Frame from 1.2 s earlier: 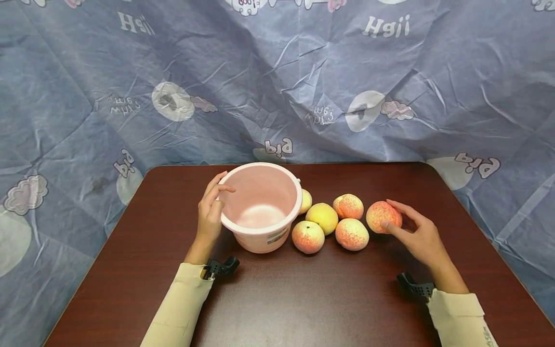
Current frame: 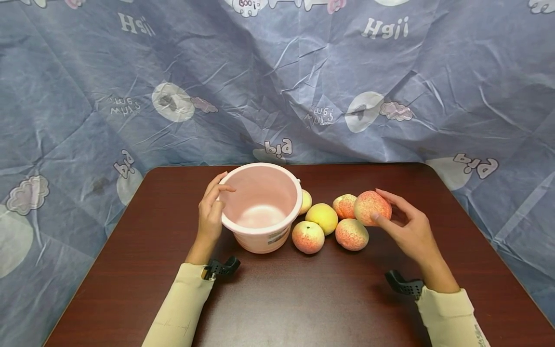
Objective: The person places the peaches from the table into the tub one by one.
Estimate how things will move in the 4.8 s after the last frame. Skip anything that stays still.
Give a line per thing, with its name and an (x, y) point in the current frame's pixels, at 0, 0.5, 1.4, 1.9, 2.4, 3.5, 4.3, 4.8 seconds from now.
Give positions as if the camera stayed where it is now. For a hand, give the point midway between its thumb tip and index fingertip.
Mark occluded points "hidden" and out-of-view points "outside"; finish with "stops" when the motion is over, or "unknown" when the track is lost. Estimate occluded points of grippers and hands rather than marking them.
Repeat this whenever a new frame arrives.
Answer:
red and yellow peach: (372, 208) (365, 201) (353, 188) (343, 182) (335, 178) (311, 171) (291, 171) (280, 174)
right hand: (382, 204) (374, 196) (363, 183) (353, 177) (345, 172) (320, 167) (299, 167) (287, 170)

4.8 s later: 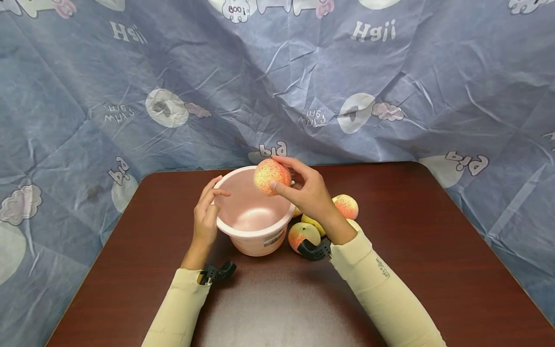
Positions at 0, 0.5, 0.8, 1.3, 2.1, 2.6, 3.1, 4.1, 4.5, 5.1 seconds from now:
red and yellow peach: (272, 176) (263, 179) (256, 180) (250, 180) (252, 185) (251, 189) (251, 192) (252, 195) (253, 196) (249, 229)
right hand: (279, 172) (269, 174) (261, 176) (253, 176) (253, 181) (252, 184) (250, 188) (251, 192) (251, 193) (252, 188)

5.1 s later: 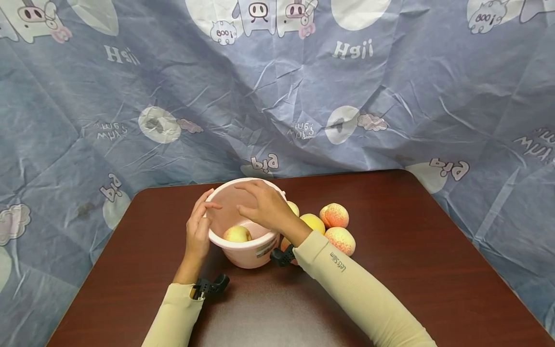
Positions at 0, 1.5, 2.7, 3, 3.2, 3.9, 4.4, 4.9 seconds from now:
right hand: (242, 197) (241, 195) (254, 193) (263, 195) (268, 196) (290, 205) (303, 209) (315, 212)

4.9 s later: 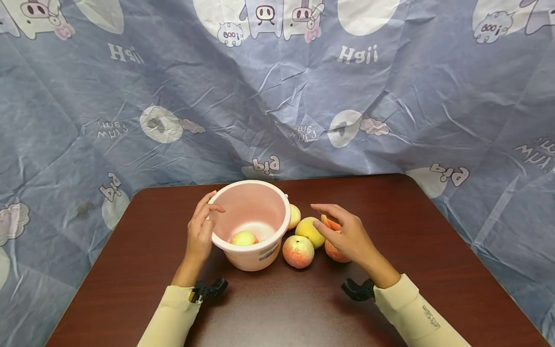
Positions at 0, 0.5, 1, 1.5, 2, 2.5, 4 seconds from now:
right hand: (320, 216) (327, 217) (334, 219) (342, 224) (347, 228) (351, 230) (348, 240)

